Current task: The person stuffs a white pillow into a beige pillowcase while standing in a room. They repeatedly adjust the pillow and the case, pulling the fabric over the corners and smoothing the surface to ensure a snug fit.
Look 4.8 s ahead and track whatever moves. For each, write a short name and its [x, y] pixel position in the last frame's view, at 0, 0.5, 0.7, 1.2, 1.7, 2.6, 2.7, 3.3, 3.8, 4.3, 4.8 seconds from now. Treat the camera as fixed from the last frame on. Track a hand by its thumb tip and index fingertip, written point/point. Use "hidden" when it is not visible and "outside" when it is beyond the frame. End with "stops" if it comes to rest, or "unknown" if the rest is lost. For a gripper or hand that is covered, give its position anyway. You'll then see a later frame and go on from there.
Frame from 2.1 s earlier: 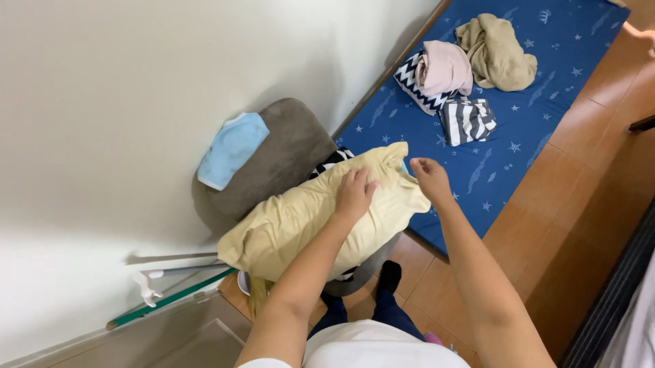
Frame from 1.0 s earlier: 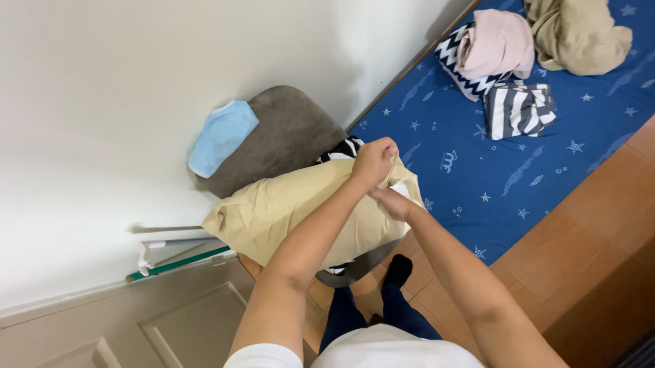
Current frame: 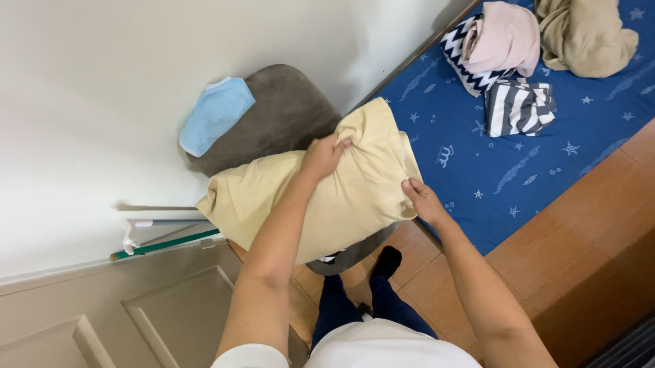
pillow in beige pillowcase: [319, 192] [317, 190] [313, 190] [320, 194] [304, 217] [299, 218] [301, 221] [298, 224] [290, 231] [318, 215] [312, 202]
left hand: [348, 140]/[341, 143] [383, 220]/[377, 198] [367, 236]/[360, 201] [368, 228]/[354, 198] [304, 182]/[306, 178] [350, 202]/[348, 191] [354, 210]/[351, 196] [326, 188]/[331, 183] [378, 177]/[378, 175] [321, 189]/[319, 176] [282, 205]/[280, 194]
right hand: [402, 183]/[398, 190] [409, 183]/[413, 182] [398, 212]/[407, 191] [387, 180]/[379, 176] [363, 215]/[371, 191] [362, 194]/[365, 194] [365, 194]/[370, 196] [359, 211]/[363, 199] [341, 228]/[350, 211] [390, 180]/[397, 185] [337, 190]/[360, 164]

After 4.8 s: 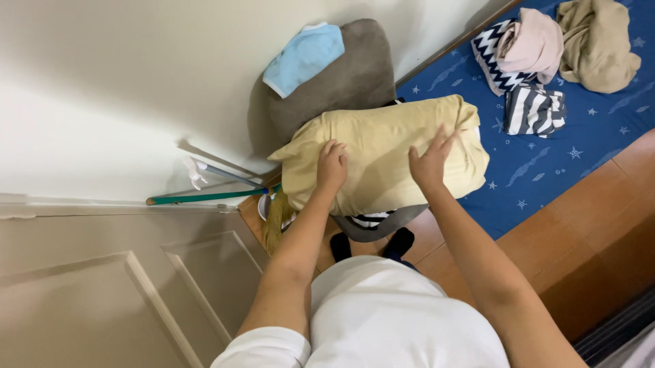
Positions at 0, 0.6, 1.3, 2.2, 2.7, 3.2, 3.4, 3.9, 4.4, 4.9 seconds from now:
pillow in beige pillowcase: [381, 156] [382, 154] [414, 153] [399, 127] [402, 128] [423, 130] [421, 131] [416, 129] [417, 132] [421, 127]
left hand: [346, 156]/[346, 146] [323, 156]/[309, 155] [336, 163]/[335, 164] [308, 123]/[307, 121] [374, 120]/[375, 117] [419, 86]/[419, 83] [422, 81]/[425, 76] [422, 78]/[422, 80] [421, 84]/[418, 84] [436, 94]/[437, 91]
right hand: [410, 148]/[442, 123] [361, 137]/[374, 119] [401, 112]/[407, 127] [339, 180]/[347, 162] [410, 140]/[417, 134] [423, 117]/[426, 114] [420, 112]/[430, 106] [428, 106]/[430, 107] [407, 120]/[419, 117] [435, 128]/[441, 121]

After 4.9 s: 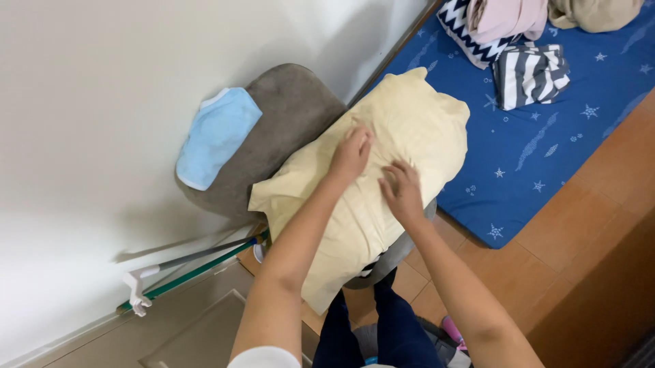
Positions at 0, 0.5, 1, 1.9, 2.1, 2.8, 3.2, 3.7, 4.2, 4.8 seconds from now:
pillow in beige pillowcase: [363, 182] [364, 173] [384, 172] [383, 185] [378, 187] [371, 198] [363, 200] [365, 204] [368, 205] [363, 203]
left hand: [368, 140]/[369, 136] [392, 204]/[396, 194] [416, 172]/[416, 166] [380, 261]/[383, 230] [385, 259]/[385, 228] [376, 262]/[383, 255] [327, 239]/[328, 234] [329, 223]/[326, 224] [339, 235]/[335, 235] [347, 222]/[345, 220]
right hand: [378, 180]/[383, 168] [405, 220]/[409, 211] [403, 231]/[405, 228] [420, 210]/[421, 213] [425, 210]/[425, 212] [408, 212]/[384, 216] [371, 211]/[379, 201] [335, 194]/[345, 172] [352, 208]/[363, 191] [384, 227]/[401, 215]

